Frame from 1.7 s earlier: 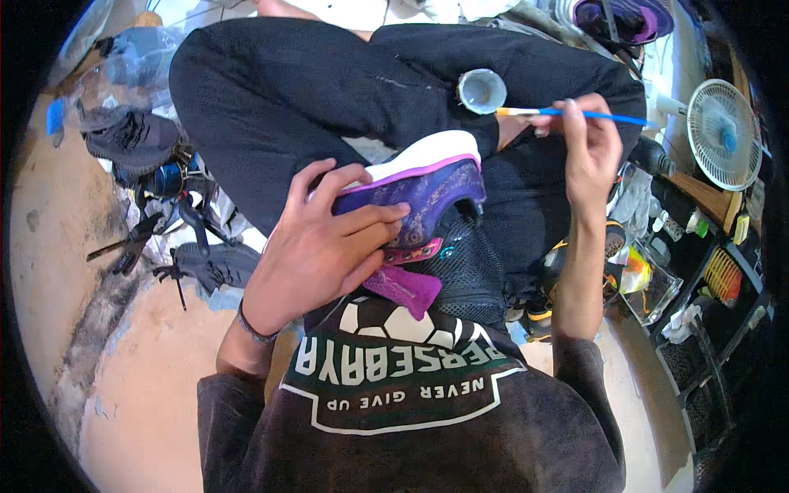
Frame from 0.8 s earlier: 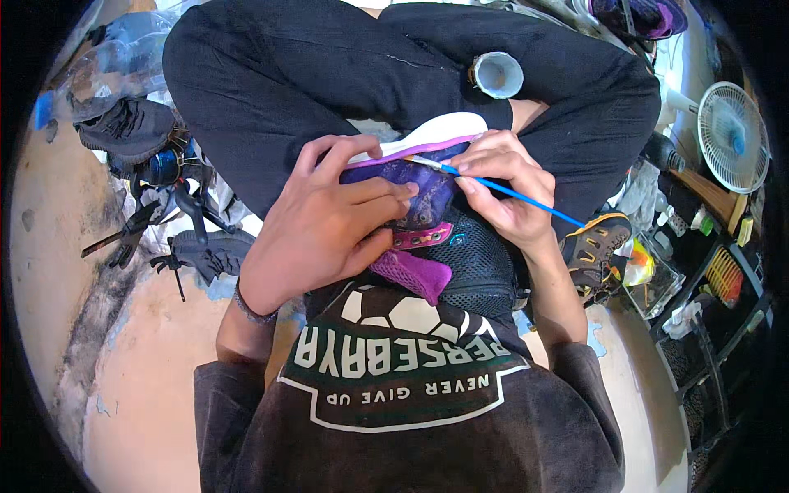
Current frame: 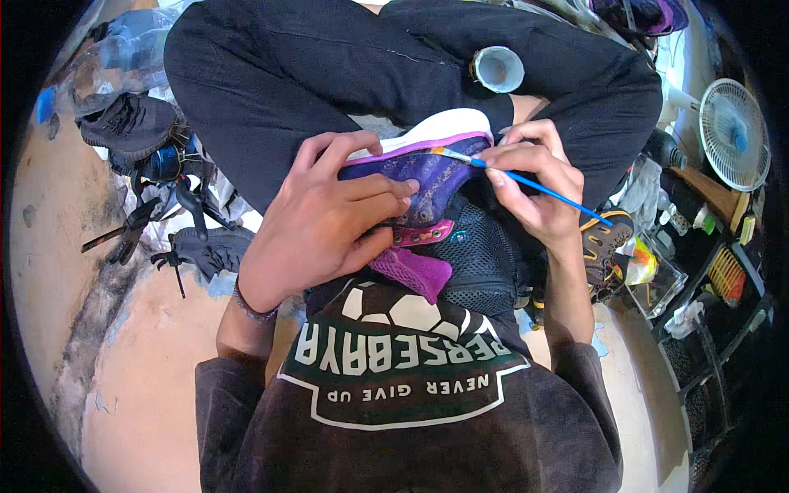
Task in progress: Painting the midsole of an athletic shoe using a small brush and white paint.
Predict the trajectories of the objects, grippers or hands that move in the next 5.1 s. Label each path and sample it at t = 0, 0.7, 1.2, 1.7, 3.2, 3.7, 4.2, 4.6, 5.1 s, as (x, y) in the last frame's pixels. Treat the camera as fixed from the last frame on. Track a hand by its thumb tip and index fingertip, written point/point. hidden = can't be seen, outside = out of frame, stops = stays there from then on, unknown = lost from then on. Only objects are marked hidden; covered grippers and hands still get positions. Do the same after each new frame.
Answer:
small blue paintbrush: (520, 180) (520, 182) (523, 191) (510, 191) (505, 215) (512, 202) (603, 132) (579, 80) (544, 79)
left hand: (378, 234)/(393, 205) (376, 236)/(389, 205) (376, 237)/(392, 208) (376, 239)/(390, 208) (385, 263)/(397, 229) (382, 256)/(397, 224) (381, 252)/(396, 219) (379, 249)/(399, 211) (376, 247)/(402, 205)
right hand: (479, 176)/(485, 163) (479, 177)/(487, 165) (481, 184)/(491, 170) (481, 182)/(487, 170) (463, 208)/(469, 195) (464, 203)/(471, 187) (563, 122)/(567, 114) (550, 70)/(544, 70) (517, 77)/(524, 67)

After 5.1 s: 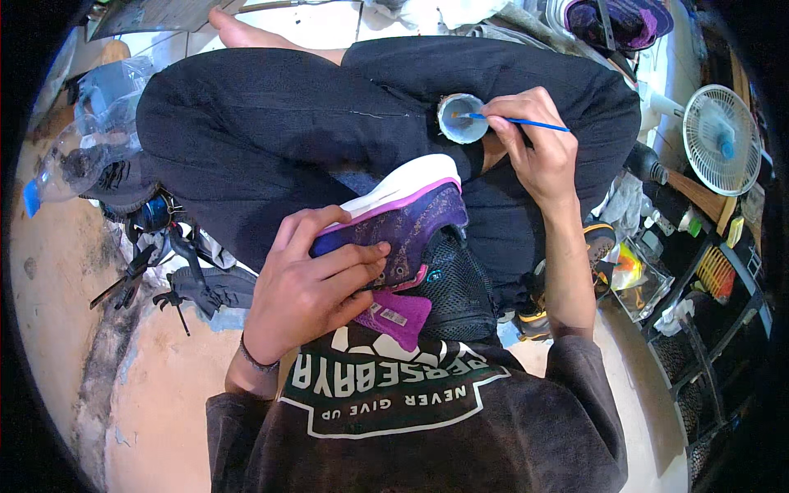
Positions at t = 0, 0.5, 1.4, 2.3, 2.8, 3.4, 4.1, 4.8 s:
small blue paintbrush: (513, 121) (501, 123) (590, 171) (502, 229) (474, 229) (495, 234) (482, 232) (463, 239)
left hand: (357, 298)/(377, 262) (359, 299)/(377, 264) (364, 298)/(374, 268) (358, 277)/(395, 247) (360, 280)/(395, 249) (359, 280)/(395, 250) (359, 279)/(396, 248) (370, 268)/(401, 240)
right hand: (485, 120)/(492, 111) (480, 124)/(486, 117) (604, 150)/(583, 146) (479, 225)/(477, 217) (450, 226)/(448, 217) (465, 223)/(465, 215) (454, 228)/(453, 218) (436, 235)/(432, 221)

